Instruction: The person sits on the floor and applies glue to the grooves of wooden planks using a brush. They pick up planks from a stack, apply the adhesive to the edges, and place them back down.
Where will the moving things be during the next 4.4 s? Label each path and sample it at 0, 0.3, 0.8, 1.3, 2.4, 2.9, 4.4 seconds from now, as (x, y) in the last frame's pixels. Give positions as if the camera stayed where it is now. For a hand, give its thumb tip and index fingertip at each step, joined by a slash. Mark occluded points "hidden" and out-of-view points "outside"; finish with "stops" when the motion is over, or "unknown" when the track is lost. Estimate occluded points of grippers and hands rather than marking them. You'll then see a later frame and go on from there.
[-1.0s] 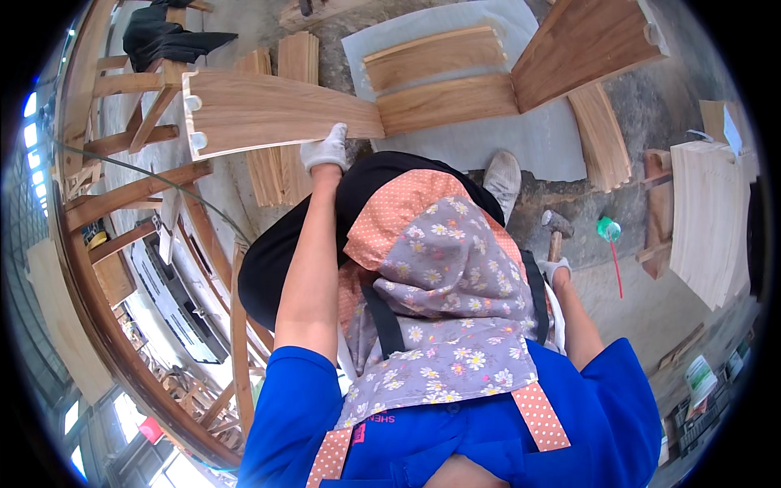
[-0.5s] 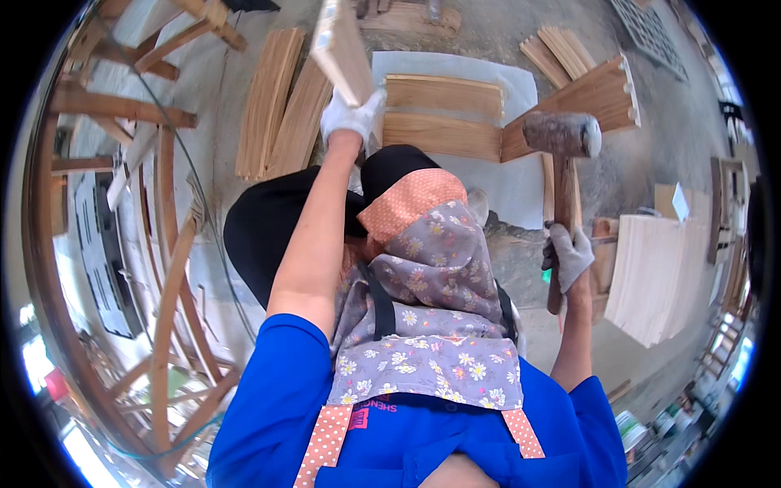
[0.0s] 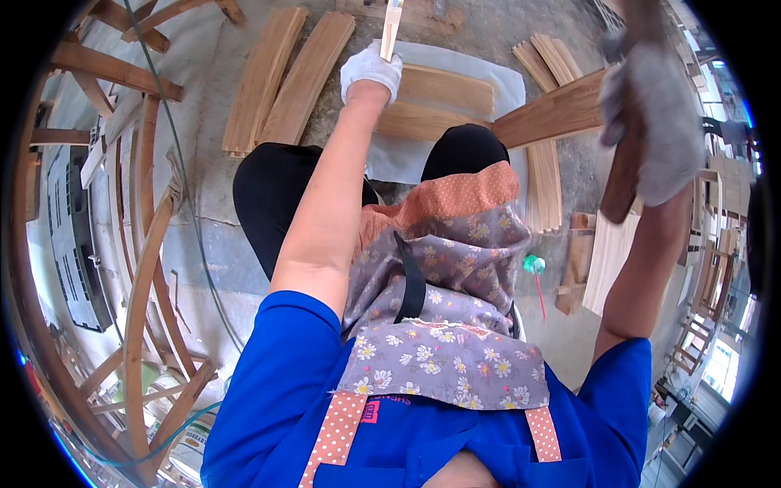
wooden-handled mallet: (639, 73) (487, 35) (701, 174) (689, 158) (728, 171) (649, 207) (509, 202)
short wooden plank with dovetailed ends: (444, 90) (444, 90) (444, 90) (444, 90) (444, 90) (444, 90) outside
left hand: (396, 57)/(383, 54) (383, 64)/(368, 61) (508, 111)/(467, 61) (556, 97)/(526, 59) (564, 106)/(544, 79) (567, 125)/(539, 84) (497, 10)/outside
right hand: (638, 76)/(609, 59) (482, 60)/(497, 58) (698, 187)/(673, 183) (689, 164)/(673, 171) (728, 162)/(711, 169) (629, 226)/(612, 231) (504, 204)/(497, 204)

